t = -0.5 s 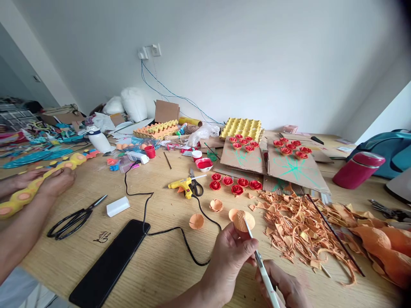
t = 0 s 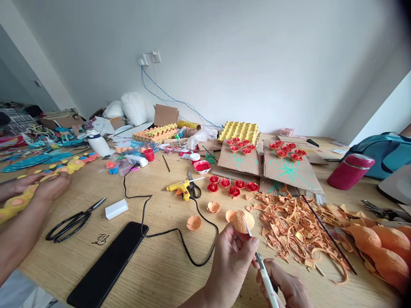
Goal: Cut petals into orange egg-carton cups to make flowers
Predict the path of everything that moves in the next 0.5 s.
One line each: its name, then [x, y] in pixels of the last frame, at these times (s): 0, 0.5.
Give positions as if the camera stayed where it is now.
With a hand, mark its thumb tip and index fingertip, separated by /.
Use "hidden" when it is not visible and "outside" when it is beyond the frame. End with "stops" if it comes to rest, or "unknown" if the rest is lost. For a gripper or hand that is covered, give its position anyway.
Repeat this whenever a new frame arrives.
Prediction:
orange egg-carton cup: [243, 222] [257, 214]
left hand: [261, 236]/[252, 241] [266, 225]/[262, 231]

